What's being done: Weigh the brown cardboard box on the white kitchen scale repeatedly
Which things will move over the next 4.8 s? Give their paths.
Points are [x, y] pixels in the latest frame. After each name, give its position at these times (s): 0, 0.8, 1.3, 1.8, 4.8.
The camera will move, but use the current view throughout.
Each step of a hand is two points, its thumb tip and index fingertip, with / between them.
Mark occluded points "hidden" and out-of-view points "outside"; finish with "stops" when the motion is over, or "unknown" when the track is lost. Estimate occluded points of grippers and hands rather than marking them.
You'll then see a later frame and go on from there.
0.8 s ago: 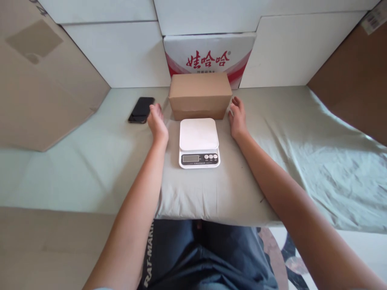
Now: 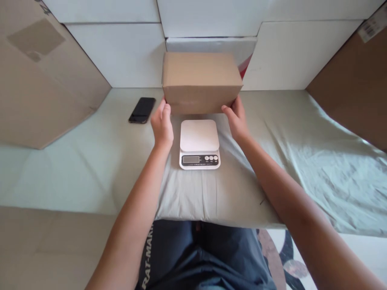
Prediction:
brown cardboard box: [201, 82] [205, 113] [204, 115] [201, 115] [202, 97]
left hand: [167, 102]/[170, 99] [166, 146]/[168, 135] [167, 146]/[166, 133] [138, 140]/[134, 121] unknown
right hand: [221, 104]/[224, 89] [225, 145]/[234, 122] [226, 145]/[231, 126] [264, 129]/[269, 110] [223, 105]/[220, 97]

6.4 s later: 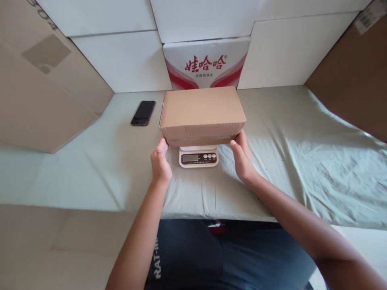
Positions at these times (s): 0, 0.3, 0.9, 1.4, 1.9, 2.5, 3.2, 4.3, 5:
brown cardboard box: [203, 115] [203, 116] [203, 116] [203, 116] [204, 116] [205, 116] [204, 116] [197, 89] [195, 96]
left hand: [155, 147]/[167, 131] [153, 147]/[166, 130] [153, 148]/[165, 132] [152, 143]/[162, 127] [152, 142]/[162, 127] [152, 143]/[164, 128] [152, 144]/[164, 129] [146, 109]/[166, 101] [161, 106]/[174, 104]
right hand: [230, 140]/[227, 124] [237, 136]/[235, 118] [237, 136]/[232, 119] [246, 130]/[240, 117] [243, 131]/[235, 119] [243, 132]/[234, 119] [244, 131]/[234, 118] [232, 106]/[227, 87] [219, 102]/[213, 93]

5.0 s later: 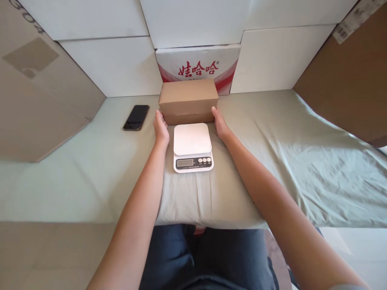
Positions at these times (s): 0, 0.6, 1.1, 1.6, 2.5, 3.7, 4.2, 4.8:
brown cardboard box: [189, 101] [189, 101] [189, 101] [189, 101] [194, 115] [196, 121] stops
left hand: [155, 110]/[168, 108] [151, 111]/[160, 106] [152, 112]/[159, 106] [156, 109]/[164, 106] [142, 145]/[153, 131] [146, 150]/[158, 136] [141, 146]/[143, 130] [148, 144]/[152, 130]

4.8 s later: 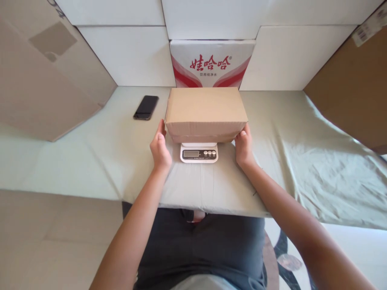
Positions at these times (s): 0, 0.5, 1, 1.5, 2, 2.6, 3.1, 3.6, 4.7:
left hand: [159, 133]/[163, 120] [159, 132]/[164, 120] [158, 131]/[165, 120] [157, 132]/[165, 121] [158, 134]/[167, 126] [164, 136]/[172, 128] [165, 135]/[173, 129] [165, 130]/[171, 122] [163, 132]/[169, 119]
right hand: [242, 133]/[237, 116] [241, 130]/[235, 118] [242, 129]/[233, 119] [243, 129]/[234, 122] [246, 130]/[238, 123] [241, 132]/[234, 127] [241, 131]/[232, 126] [241, 128]/[234, 124] [247, 126]/[234, 112]

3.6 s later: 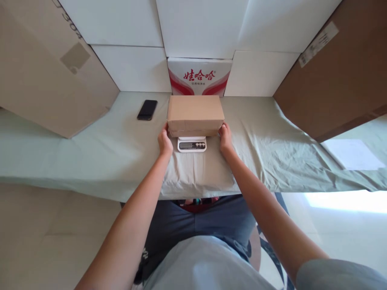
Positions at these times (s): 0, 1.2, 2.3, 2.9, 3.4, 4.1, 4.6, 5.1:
brown cardboard box: [195, 116] [195, 116] [192, 102] [192, 101] [193, 108] [192, 115] stops
left hand: [164, 128]/[169, 122] [165, 128]/[168, 119] [164, 108]/[168, 106] [171, 106]/[173, 105] [170, 126]/[170, 118] [166, 131]/[167, 124] [166, 131]/[167, 124] [151, 130]/[151, 120]
right hand: [223, 125]/[219, 123] [224, 123]/[216, 113] [213, 108]/[212, 103] [210, 107]/[208, 101] [214, 122]/[215, 110] [211, 130]/[214, 118] [212, 131]/[215, 119] [225, 128]/[233, 117]

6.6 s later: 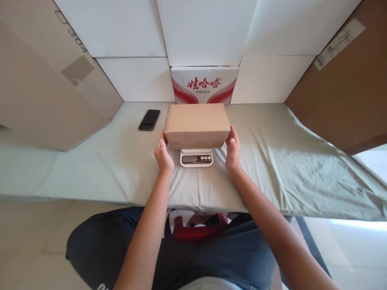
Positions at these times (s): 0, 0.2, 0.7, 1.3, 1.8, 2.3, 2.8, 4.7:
brown cardboard box: [197, 126] [198, 126] [202, 103] [198, 109] [196, 111] [195, 111] [196, 111] [194, 100]
left hand: [160, 139]/[164, 131] [163, 140]/[169, 134] [162, 115]/[172, 111] [166, 117]/[175, 114] [165, 118]/[174, 113] [162, 119]/[169, 115] [163, 117]/[170, 115] [160, 114]/[168, 110]
right hand: [232, 138]/[229, 126] [227, 140]/[222, 127] [228, 119]/[230, 103] [221, 115]/[220, 113] [217, 115]/[218, 114] [219, 116]/[219, 112] [217, 116]/[216, 112] [214, 112]/[216, 102]

